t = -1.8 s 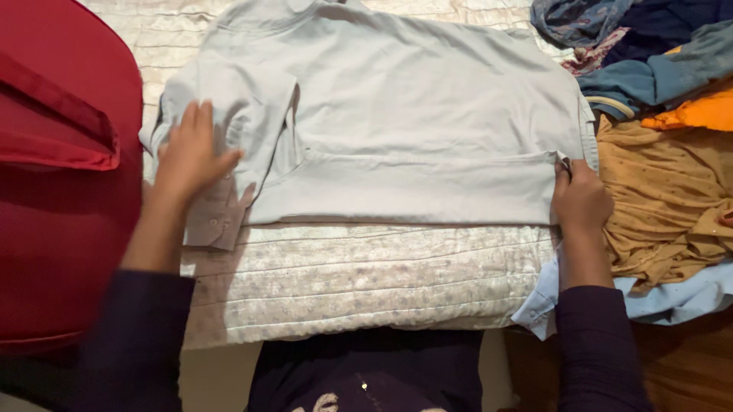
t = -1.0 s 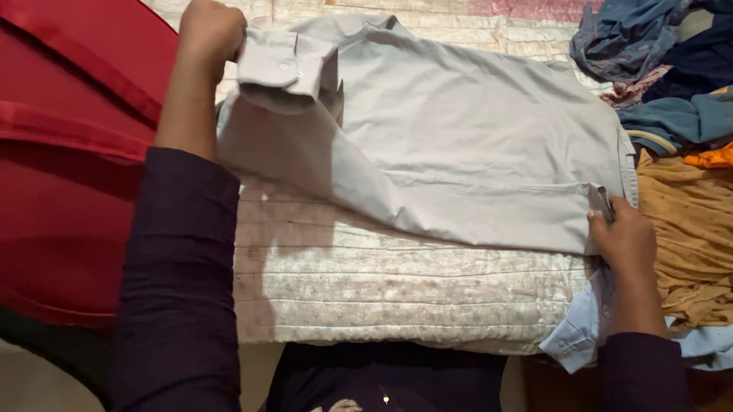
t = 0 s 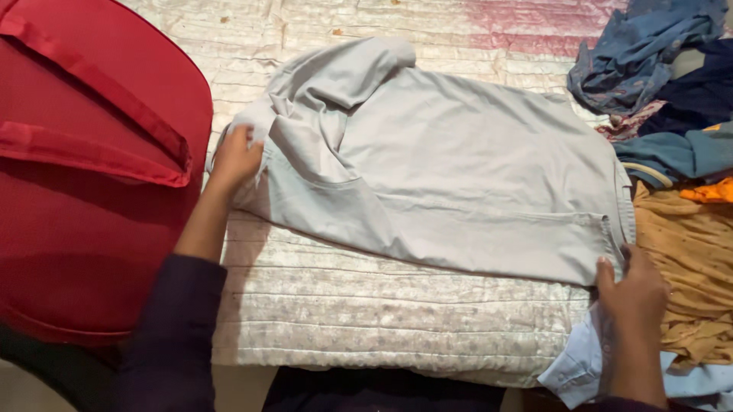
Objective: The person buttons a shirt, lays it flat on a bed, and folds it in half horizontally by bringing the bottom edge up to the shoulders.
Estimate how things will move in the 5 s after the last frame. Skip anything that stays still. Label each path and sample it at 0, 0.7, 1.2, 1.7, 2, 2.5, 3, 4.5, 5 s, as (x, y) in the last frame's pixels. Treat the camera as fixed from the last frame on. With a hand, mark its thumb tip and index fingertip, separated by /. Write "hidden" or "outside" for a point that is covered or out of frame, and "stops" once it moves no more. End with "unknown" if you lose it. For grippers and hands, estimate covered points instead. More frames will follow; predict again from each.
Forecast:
light grey long-sleeved shirt: (429, 169) (422, 163) (430, 181) (418, 213) (416, 208) (414, 209) (399, 209) (411, 204) (409, 200)
left hand: (262, 141)/(251, 126) (206, 198)/(203, 201) (207, 226)/(198, 225) (201, 296)/(199, 270) (201, 302)/(189, 284) (205, 305)/(199, 278) (195, 292)/(187, 274) (340, 325)/(340, 297) (377, 338)/(375, 324)
right hand: (602, 260)/(623, 254) (631, 254)/(632, 257) (659, 264)/(662, 274) (635, 299)/(645, 306) (504, 248)/(514, 230) (297, 188)/(290, 162) (293, 187)/(295, 150) (604, 265)/(606, 260) (391, 320)/(398, 283)

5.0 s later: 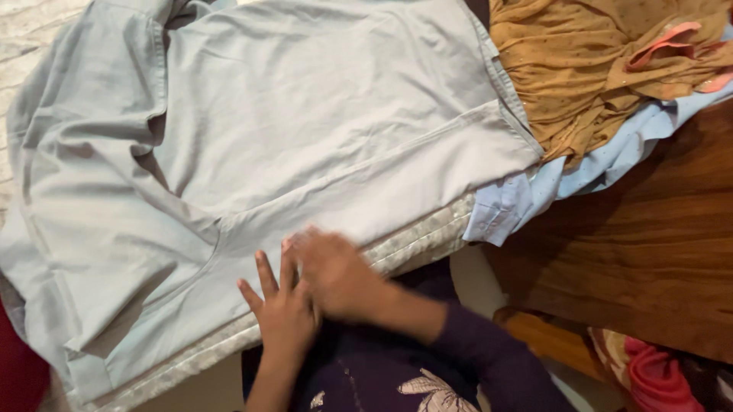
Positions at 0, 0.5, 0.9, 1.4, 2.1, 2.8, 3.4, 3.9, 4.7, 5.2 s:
light grey long-sleeved shirt: (263, 149) (256, 163) (270, 157) (274, 157) (267, 158) (275, 158) (285, 151) (293, 142) (293, 134) (283, 144)
left hand: (310, 298)/(302, 286) (270, 311)/(241, 279) (321, 298)/(306, 264) (372, 270)/(359, 234) (388, 260)/(375, 222) (483, 124)/(485, 107) (494, 112)/(491, 101) (522, 133)/(542, 108) (487, 110)/(493, 93) (492, 113)/(492, 102)
right hand: (303, 285)/(291, 246) (470, 146)/(468, 116) (503, 162)/(518, 145) (486, 128)/(509, 115) (504, 102)/(514, 102) (499, 118)/(511, 110) (505, 124)/(525, 95) (526, 155)/(532, 145) (526, 144)/(533, 139) (524, 136)/(532, 135)

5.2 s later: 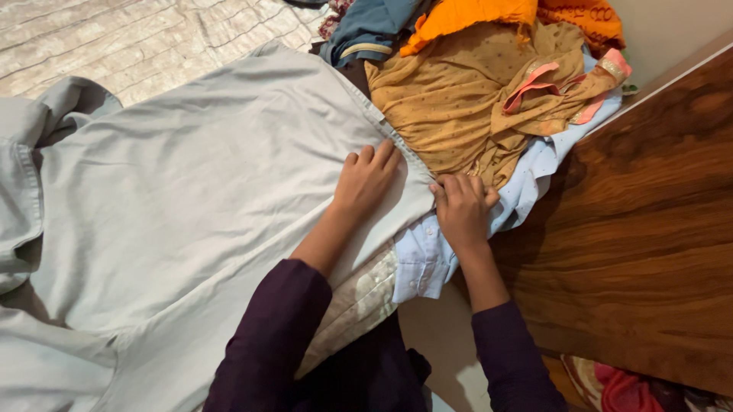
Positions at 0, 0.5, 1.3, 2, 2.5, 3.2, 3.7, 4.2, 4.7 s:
light grey long-sleeved shirt: (183, 235) (181, 242) (169, 241) (163, 248) (154, 272) (114, 283) (115, 289) (157, 255) (111, 300)
left hand: (396, 168)/(395, 158) (344, 283)/(360, 245) (349, 284)/(349, 244) (331, 293)/(316, 258) outside/(121, 393) outside outside outside outside
right hand: (430, 186)/(438, 183) (447, 184)/(451, 186) (439, 198)/(450, 191) (329, 251)/(328, 211) (362, 210)/(368, 172) outside/(65, 392) outside/(69, 388) (365, 193)/(367, 162) outside

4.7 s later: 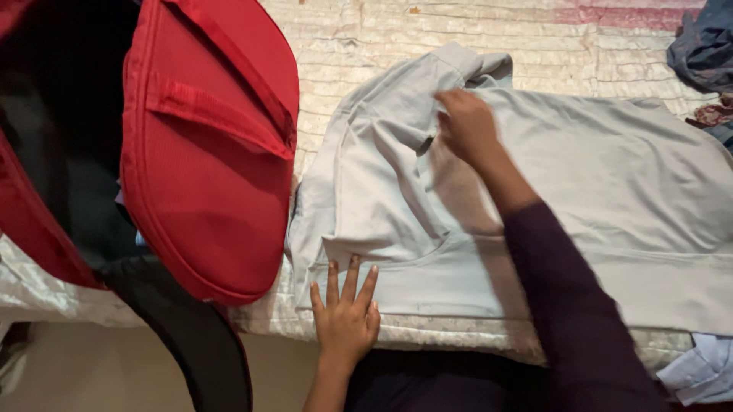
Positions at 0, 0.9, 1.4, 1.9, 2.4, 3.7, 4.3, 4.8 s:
left hand: (373, 305)/(374, 268) (370, 312)/(371, 273) (369, 306)/(362, 278) (368, 305)/(362, 277) (375, 300)/(363, 278) (344, 284)/(333, 268) (328, 280)/(327, 272) (326, 282)/(323, 272)
right hand: (439, 117)/(435, 97) (597, 121)/(587, 81) (671, 276)/(691, 255) (716, 250)/outside (699, 285)/(702, 273) (429, 209)/(442, 202) (428, 203)/(443, 205) (432, 200)/(430, 187)

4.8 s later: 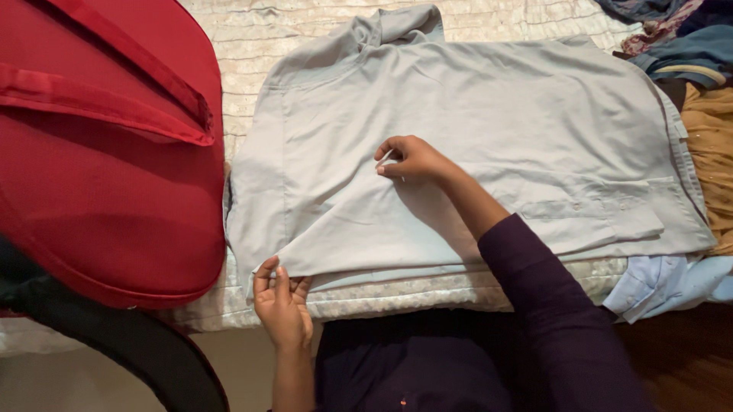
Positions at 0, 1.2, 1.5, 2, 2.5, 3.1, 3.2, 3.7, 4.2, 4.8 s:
light grey long-sleeved shirt: (456, 158) (455, 174) (452, 160) (455, 166) (448, 165) (458, 151) (460, 154) (460, 160) (471, 163) (432, 166)
left hand: (278, 270)/(275, 259) (411, 256)/(394, 215) (397, 265)/(382, 228) (397, 257)/(378, 220) (513, 241)/(506, 201) (406, 232)/(395, 198) (381, 236)/(372, 202) (304, 247)/(295, 213) (298, 120)/(287, 102) (354, 33)/(327, 32)
right hand: (379, 172)/(377, 160) (374, 246)/(377, 196) (481, 237)/(498, 189) (584, 216)/(607, 179) (581, 209)/(601, 174) (580, 201)/(595, 170) (580, 199)/(595, 169) (579, 202)/(594, 170) (443, 201)/(426, 176) (337, 185)/(331, 149)

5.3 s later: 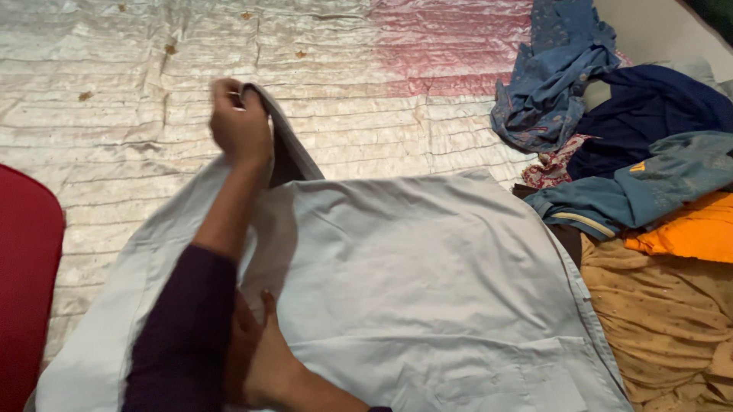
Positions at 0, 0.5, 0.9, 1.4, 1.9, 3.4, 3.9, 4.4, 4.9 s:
light grey long-sleeved shirt: (338, 303) (345, 368) (363, 378) (351, 408) (348, 373) (372, 338) (362, 343) (364, 348) (370, 345)
left hand: (246, 88)/(243, 91) outside (265, 299)/(265, 278) outside (124, 266)/(90, 271) (148, 309)/(144, 277) (131, 304)/(136, 268) (134, 315)/(130, 274) (138, 315)/(138, 274)
right hand: (211, 370)/(207, 320) (208, 366)/(208, 313) (210, 368)/(219, 310) (185, 392)/(194, 331) (201, 373)/(207, 322) (518, 147)/(520, 136) (549, 235)/(548, 226) (550, 267)/(553, 258) (528, 205)/(545, 208)

